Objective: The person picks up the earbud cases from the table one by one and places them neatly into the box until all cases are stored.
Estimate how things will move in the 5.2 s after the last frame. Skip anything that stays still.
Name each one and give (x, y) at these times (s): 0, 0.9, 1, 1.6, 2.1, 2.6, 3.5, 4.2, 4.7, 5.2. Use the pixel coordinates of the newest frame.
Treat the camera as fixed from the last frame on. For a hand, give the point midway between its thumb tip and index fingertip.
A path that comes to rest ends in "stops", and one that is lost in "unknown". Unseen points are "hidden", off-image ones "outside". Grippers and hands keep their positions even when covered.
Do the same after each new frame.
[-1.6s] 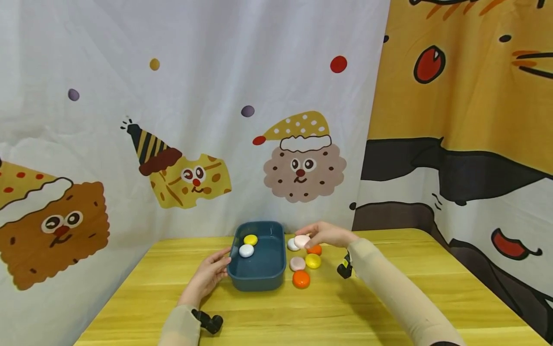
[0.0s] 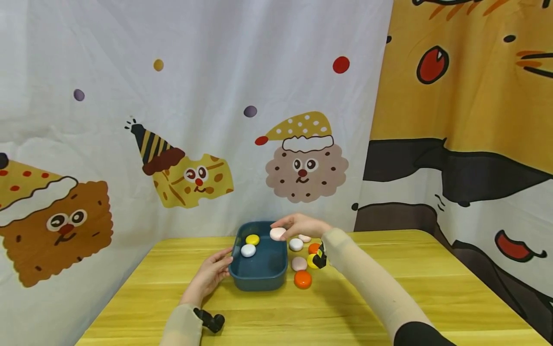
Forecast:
pale pink earbud case: (278, 234) (269, 235) (269, 235) (266, 236) (267, 236) (266, 236) (258, 238) (252, 242) (255, 239) (258, 233)
right hand: (276, 234) (266, 237) (266, 237) (263, 237) (263, 237) (262, 237) (255, 241) (250, 244) (254, 240) (257, 234)

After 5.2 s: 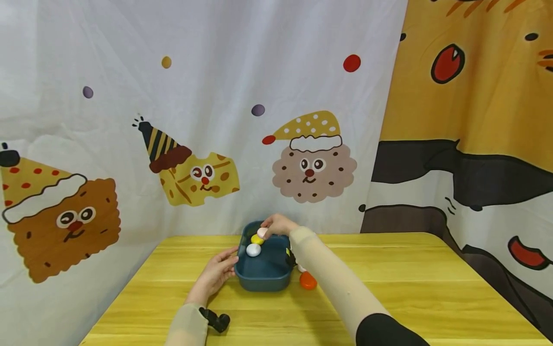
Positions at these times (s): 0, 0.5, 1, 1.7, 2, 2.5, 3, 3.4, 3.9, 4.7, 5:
pale pink earbud case: (264, 233) (280, 240) stops
right hand: (263, 234) (265, 235) (279, 226) (324, 239) (328, 249) (320, 257) stops

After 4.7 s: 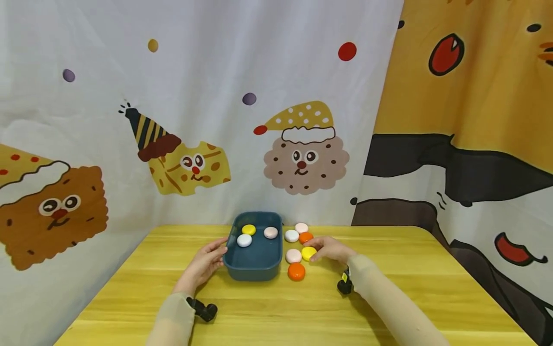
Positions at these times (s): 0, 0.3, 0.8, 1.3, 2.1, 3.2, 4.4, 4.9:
yellow earbud case: (308, 253) (310, 251) (308, 247) (308, 242) (297, 235) (283, 225) (269, 221) (264, 219)
right hand: (308, 254) (309, 252) (307, 248) (307, 243) (296, 235) (280, 225) (266, 220) (262, 219)

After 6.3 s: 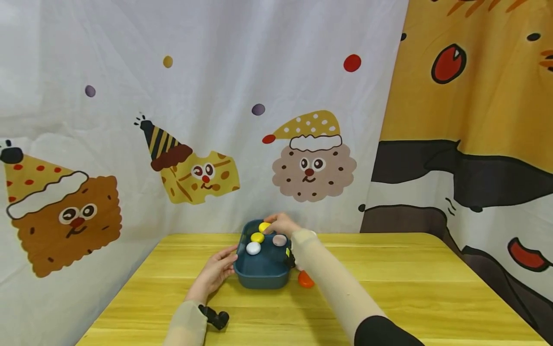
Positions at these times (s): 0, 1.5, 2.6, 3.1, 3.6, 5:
yellow earbud case: (265, 228) (267, 243) stops
right hand: (264, 227) (264, 228) (314, 230) (319, 240) stops

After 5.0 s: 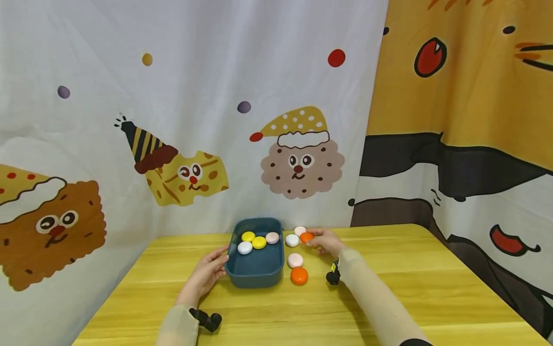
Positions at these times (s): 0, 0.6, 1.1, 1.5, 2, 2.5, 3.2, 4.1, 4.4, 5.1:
orange earbud case: (307, 237) (306, 228) (304, 230) (301, 230) (298, 227) (293, 226) (282, 224) (266, 229) (261, 231) (248, 236)
right hand: (307, 239) (308, 229) (305, 231) (302, 231) (298, 229) (293, 227) (283, 225) (266, 230) (260, 232) (248, 237)

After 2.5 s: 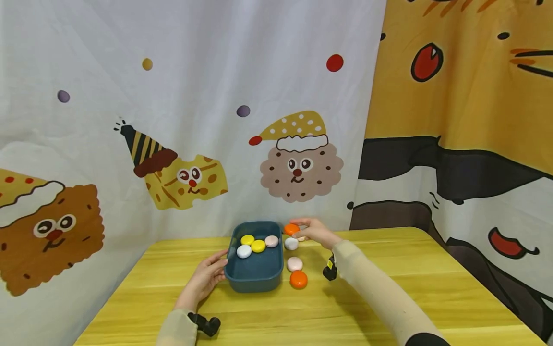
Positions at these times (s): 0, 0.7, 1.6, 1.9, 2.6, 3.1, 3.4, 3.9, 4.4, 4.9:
orange earbud case: (292, 229) (282, 227) (265, 232) (260, 234) (248, 239) (245, 238) (244, 237) (242, 241) (243, 266) (243, 266)
right hand: (292, 230) (283, 228) (265, 233) (259, 236) (247, 240) (245, 239) (242, 238) (241, 242) (241, 248) (250, 234)

